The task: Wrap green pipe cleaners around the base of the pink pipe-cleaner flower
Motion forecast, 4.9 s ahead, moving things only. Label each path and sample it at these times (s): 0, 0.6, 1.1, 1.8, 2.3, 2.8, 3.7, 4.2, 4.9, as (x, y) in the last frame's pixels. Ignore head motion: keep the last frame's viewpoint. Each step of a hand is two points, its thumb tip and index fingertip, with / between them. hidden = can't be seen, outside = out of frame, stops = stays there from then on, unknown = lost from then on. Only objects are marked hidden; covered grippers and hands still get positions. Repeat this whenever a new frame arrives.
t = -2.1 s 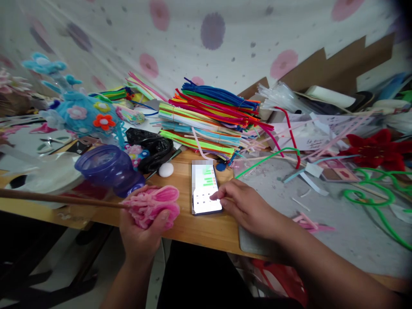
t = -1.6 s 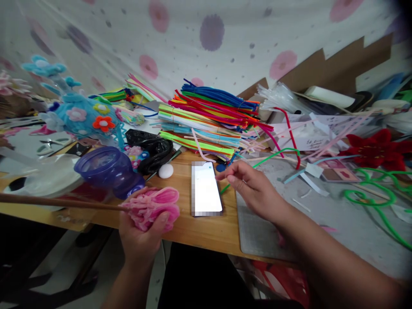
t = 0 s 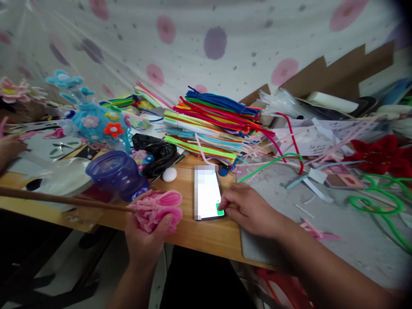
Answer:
pink pipe-cleaner flower on a wooden stick: (156, 210) (200, 243) (246, 252) (185, 288) (186, 277) (184, 275) (185, 277) (188, 274) (248, 265)
left hand: (170, 210)/(154, 196) (214, 249)/(196, 207) outside/(255, 230) (205, 304)/(185, 258) (205, 303)/(198, 258) (199, 297)/(196, 254) (201, 294)/(196, 254) (201, 294)/(195, 252) (289, 301)/(262, 250)
right hand: (230, 207)/(224, 210) outside/(205, 196) (247, 297)/(237, 225) (244, 209)/(233, 192) (224, 184)/(221, 189) (224, 188)/(220, 196) (219, 195)/(216, 202) (217, 195)/(214, 197) outside/(231, 240)

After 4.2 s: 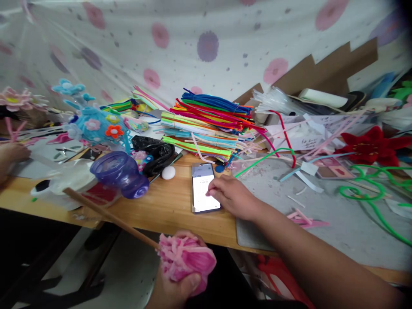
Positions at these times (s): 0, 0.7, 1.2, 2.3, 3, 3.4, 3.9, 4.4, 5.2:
pink pipe-cleaner flower on a wooden stick: (185, 259) (237, 246) (243, 251) (171, 257) (165, 226) (168, 226) (218, 246) outside (260, 194)
bunch of pink pipe-cleaner scraps: (305, 221) (305, 221) (305, 221) (305, 221) (305, 221) (305, 221) (305, 221) (305, 221) (294, 211)
left hand: (197, 274)/(193, 241) (271, 272)/(251, 234) (277, 273)/(257, 237) (187, 267)/(178, 236) (181, 232)/(176, 210) (183, 235)/(178, 212) (237, 270)/(226, 232) outside (277, 202)/(259, 184)
right hand: (212, 189)/(209, 191) outside/(223, 226) outside/(231, 222) (222, 206)/(214, 201) (205, 186)/(196, 182) (208, 180)/(203, 181) (246, 246)/(227, 204) outside/(408, 262) (302, 212)/(295, 212)

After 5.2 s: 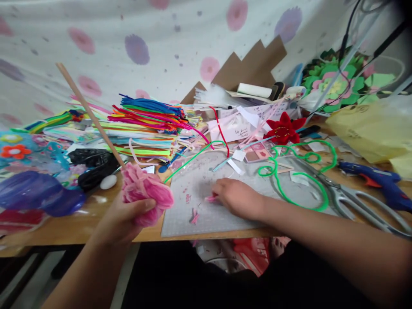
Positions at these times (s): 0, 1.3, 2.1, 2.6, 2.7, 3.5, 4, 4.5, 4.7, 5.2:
pink pipe-cleaner flower on a wooden stick: (145, 193) (165, 230) (247, 195) (230, 188) (225, 186) (233, 210) (219, 198) (221, 201) (233, 207) (245, 218)
left hand: (157, 197)/(156, 183) (175, 243)/(176, 216) (229, 178)/(236, 169) (236, 180)/(230, 162) (215, 171)/(226, 166) (209, 173)/(231, 175) (196, 175)/(221, 167) (209, 186)/(217, 171) (235, 200)/(218, 171) (231, 211)/(233, 190)

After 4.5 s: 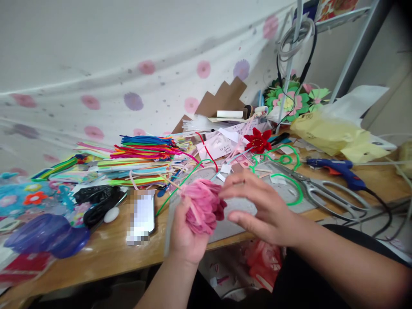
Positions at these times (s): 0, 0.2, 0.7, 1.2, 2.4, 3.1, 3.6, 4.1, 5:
pink pipe-cleaner flower on a wooden stick: (202, 205) (209, 206) (217, 212) (194, 207) (180, 259) (184, 269) (185, 264) (186, 278) outside
long green pipe cleaner: (296, 202) (296, 202) (296, 202) (296, 202) (197, 230) (208, 245) (268, 242) (244, 240) (193, 236)
left hand: (191, 195)/(199, 184) (210, 202)/(200, 184) (206, 209)/(214, 196) (203, 207)/(197, 194) (190, 271)/(194, 239) (185, 242)/(194, 240) (189, 245)/(196, 233) unknown
right hand: (227, 219)/(217, 199) (217, 228)/(210, 175) (217, 239)/(216, 191) (219, 228)/(211, 189) (193, 224)/(196, 233) (186, 234)/(182, 237) (205, 218)/(204, 222) (148, 251)/(162, 261) (184, 219)/(198, 224)

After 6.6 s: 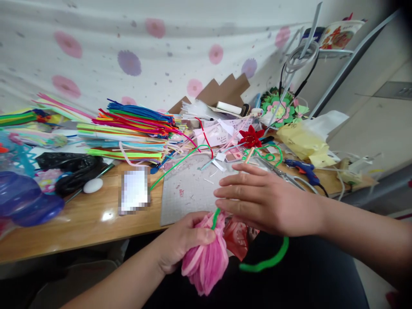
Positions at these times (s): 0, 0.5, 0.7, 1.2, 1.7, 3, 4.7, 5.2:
pink pipe-cleaner flower on a wooden stick: (206, 254) (207, 265) (209, 265) (215, 244) (212, 227) (206, 203) (192, 193) (224, 218)
long green pipe cleaner: (283, 247) (276, 250) (285, 252) (221, 206) (263, 216) (222, 189) (202, 202) (213, 190)
left hand: (218, 234)/(224, 232) (221, 242)/(229, 238) (222, 243)/(231, 237) (223, 230)/(228, 223) (217, 219)/(217, 206) (198, 189)/(209, 190) (178, 180)/(181, 180) (194, 195)/(202, 198)
right hand: (234, 218)/(218, 208) (226, 232)/(222, 225) (227, 231)/(224, 225) (235, 210)/(225, 207) (245, 188)/(239, 185) (210, 221)/(198, 201) (221, 203)/(211, 206) (219, 168)/(218, 170)

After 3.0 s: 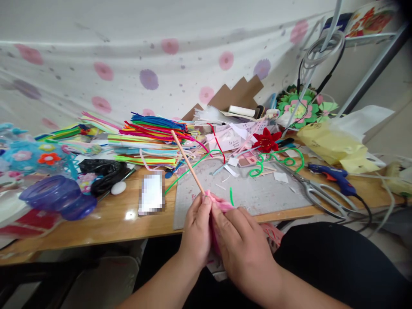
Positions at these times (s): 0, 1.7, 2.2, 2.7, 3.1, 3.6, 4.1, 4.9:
pink pipe-cleaner flower on a wooden stick: (216, 210) (202, 200) (231, 230) (209, 182) (196, 198) (198, 198) (208, 183) (217, 189)
long green pipe cleaner: (232, 197) (211, 210) (222, 198) (208, 252) (197, 210) (197, 229) (219, 240) (205, 209)
left hand: (208, 196)/(220, 198) (188, 186)/(192, 187) (201, 203)/(210, 206) (191, 166)/(193, 165) (184, 183)/(187, 181) (187, 189)/(190, 187) (197, 187)/(204, 185) (201, 175)/(203, 172)
right hand: (219, 230)/(208, 208) (230, 213)/(221, 215) (228, 176)/(227, 178) (186, 211)/(184, 220) (209, 222)/(205, 236) (209, 242)/(210, 259) (208, 209)/(202, 221) (214, 222)/(203, 226)

